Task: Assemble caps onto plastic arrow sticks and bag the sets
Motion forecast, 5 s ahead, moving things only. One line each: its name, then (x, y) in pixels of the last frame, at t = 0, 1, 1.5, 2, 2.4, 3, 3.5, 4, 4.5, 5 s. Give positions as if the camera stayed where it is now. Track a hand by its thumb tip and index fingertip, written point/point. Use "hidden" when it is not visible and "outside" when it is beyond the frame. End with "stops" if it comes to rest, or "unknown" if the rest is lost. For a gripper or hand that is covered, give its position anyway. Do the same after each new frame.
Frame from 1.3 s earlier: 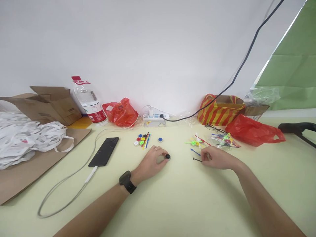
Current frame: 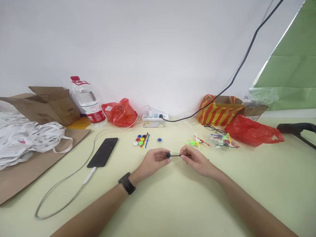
black round cap: (168, 155) (171, 159) (171, 158) (171, 161) (170, 160) (175, 162) (172, 156) (171, 155) stops
black arrow stick: (181, 155) (172, 161) (172, 159) (173, 162) (172, 161) (176, 165) (175, 158) (174, 156) (175, 155) (172, 154)
left hand: (173, 162)/(172, 155) (176, 165)/(177, 160) (175, 163)/(176, 159) (173, 165)/(177, 162) (172, 164)/(176, 162) (176, 166)/(176, 161) (173, 158)/(172, 155) (172, 156)/(171, 154) (172, 156)/(172, 154) (171, 155)/(169, 152)
right hand: (182, 156)/(182, 158) (176, 163)/(175, 163) (176, 163)/(177, 163) (175, 164)/(176, 166) (176, 163)/(176, 165) (179, 158)/(176, 158) (183, 156)/(179, 143) (181, 156)/(181, 163) (178, 160)/(172, 157) (189, 150)/(191, 176)

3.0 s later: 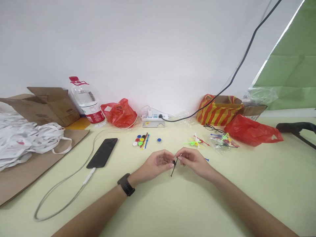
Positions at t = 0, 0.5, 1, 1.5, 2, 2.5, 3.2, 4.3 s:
black round cap: (174, 162) (172, 156) (171, 155) (171, 155) (170, 154) stops
black arrow stick: (175, 165) (173, 158) (172, 156) (172, 156) (171, 154) stops
left hand: (175, 166)/(176, 161) (172, 158)/(172, 155) (171, 156)/(171, 153) (172, 156)/(171, 154) (171, 155)/(169, 152) stops
right hand: (179, 158)/(176, 158) (183, 156)/(179, 143) (181, 155)/(181, 163) (177, 160)/(172, 156) (189, 150)/(191, 175) (178, 156)/(173, 156) (193, 142)/(189, 162) (192, 143)/(183, 153)

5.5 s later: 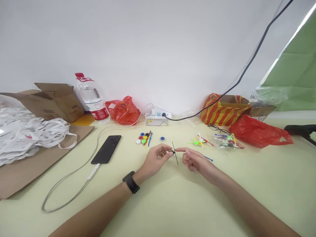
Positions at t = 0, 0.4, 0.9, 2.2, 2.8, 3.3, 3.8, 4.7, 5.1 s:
black round cap: (174, 152) (178, 157) (195, 145) (198, 146) stops
black arrow stick: (175, 153) (179, 157) (195, 145) (197, 147) stops
blue round cap: (162, 138) (162, 138) (163, 138) (171, 160) (172, 157) stops
blue arrow stick: (208, 158) (208, 158) (208, 158) (204, 157) (211, 157) (206, 158) (187, 161) (188, 158) (192, 159)
left hand: (174, 153)/(173, 151) (178, 160)/(175, 157) (166, 155)/(168, 142) (174, 164)/(175, 163) (177, 162)/(175, 157) (177, 164)/(176, 156) (181, 166)/(181, 160) (179, 162)/(179, 158) (179, 161)/(180, 158)
right hand: (185, 152)/(176, 154) (179, 161)/(181, 167) (196, 146)/(199, 150) (205, 160)/(204, 161) (207, 159)/(205, 160) (195, 160)/(195, 160) (179, 165)/(178, 164) (181, 161)/(179, 161) (182, 162)/(176, 159)

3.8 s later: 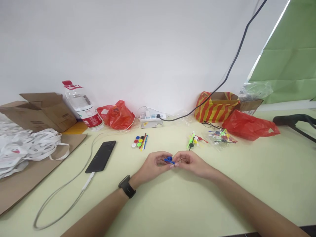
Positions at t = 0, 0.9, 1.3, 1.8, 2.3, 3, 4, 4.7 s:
blue arrow stick: (172, 163) (171, 160) (176, 161) (169, 165) (169, 166) (169, 168) (170, 169) (171, 165)
left hand: (176, 167)/(176, 160) (174, 162)/(174, 159) (174, 161)/(175, 158) (170, 158)/(170, 155) (170, 160)/(171, 157) (172, 164)/(172, 161) (171, 159)/(171, 156) (170, 158)/(169, 153)
right hand: (174, 165)/(174, 165) (175, 162)/(174, 162) (177, 162)/(171, 160) (179, 166)/(165, 158) (180, 166)/(166, 159) (180, 166)/(167, 163) (180, 168)/(170, 168) (183, 163)/(177, 166)

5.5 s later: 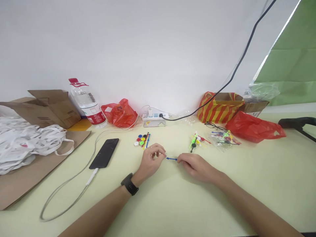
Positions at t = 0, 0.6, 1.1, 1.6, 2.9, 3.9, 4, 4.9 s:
blue round cap: hidden hidden (165, 152) (167, 153) (171, 161) (174, 159) (173, 155) (172, 156)
blue arrow stick: (174, 159) (175, 159) (178, 154) (183, 155) (171, 163) (174, 159) (174, 157) (173, 157)
left hand: (163, 155)/(165, 159) (159, 154)/(160, 154) (167, 155)/(168, 153) (172, 158)/(169, 151) (174, 163)/(177, 162) (174, 159)/(174, 156) (173, 158)/(172, 155) (173, 157)/(171, 154)
right hand: (187, 164)/(179, 166) (187, 164)/(180, 167) (186, 161)/(178, 161) (183, 157)/(176, 155) (179, 162)/(177, 164) (182, 153)/(179, 145) (185, 152)/(180, 143) (182, 152)/(174, 157)

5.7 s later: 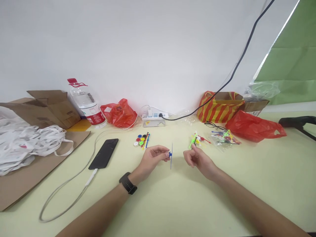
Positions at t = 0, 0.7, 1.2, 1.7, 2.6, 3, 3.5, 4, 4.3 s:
green arrow spinner with cap: (194, 140) (194, 140) (192, 142) (188, 151) (181, 168) (178, 173) (171, 170) (173, 172) (172, 170)
black round cap: (193, 146) (193, 146) (193, 145) (190, 154) (190, 167) (186, 175) (182, 170) stops
black arrow stick: (193, 147) (193, 147) (191, 149) (190, 156) (189, 169) (184, 179) (180, 171) stops
blue round cap: (170, 155) (161, 146) (160, 147) (160, 145) (173, 158) (169, 163) (168, 165) (167, 167) (167, 169)
blue arrow stick: (171, 155) (161, 146) (160, 147) (161, 145) (172, 161) (169, 169) (168, 171) stops
bunch of red, yellow and white arrow spinners: (199, 140) (199, 140) (198, 138) (192, 150) (183, 154) (175, 159) (174, 162) (181, 164) (180, 162)
left hand: (171, 155)/(170, 152) (159, 147)/(162, 146) (158, 146)/(159, 149) (158, 146)/(158, 147) (168, 156)/(168, 156) (171, 159)/(173, 147) (180, 175)/(176, 146) (184, 186)/(188, 161) (182, 182)/(186, 158)
right hand: (190, 146)/(194, 168) (197, 138)/(198, 132) (190, 146)/(190, 139) (185, 158)/(183, 148) (185, 150)/(183, 146) (175, 167)/(169, 153) (174, 187)/(168, 151) (184, 132)/(185, 129) (187, 128)/(190, 127)

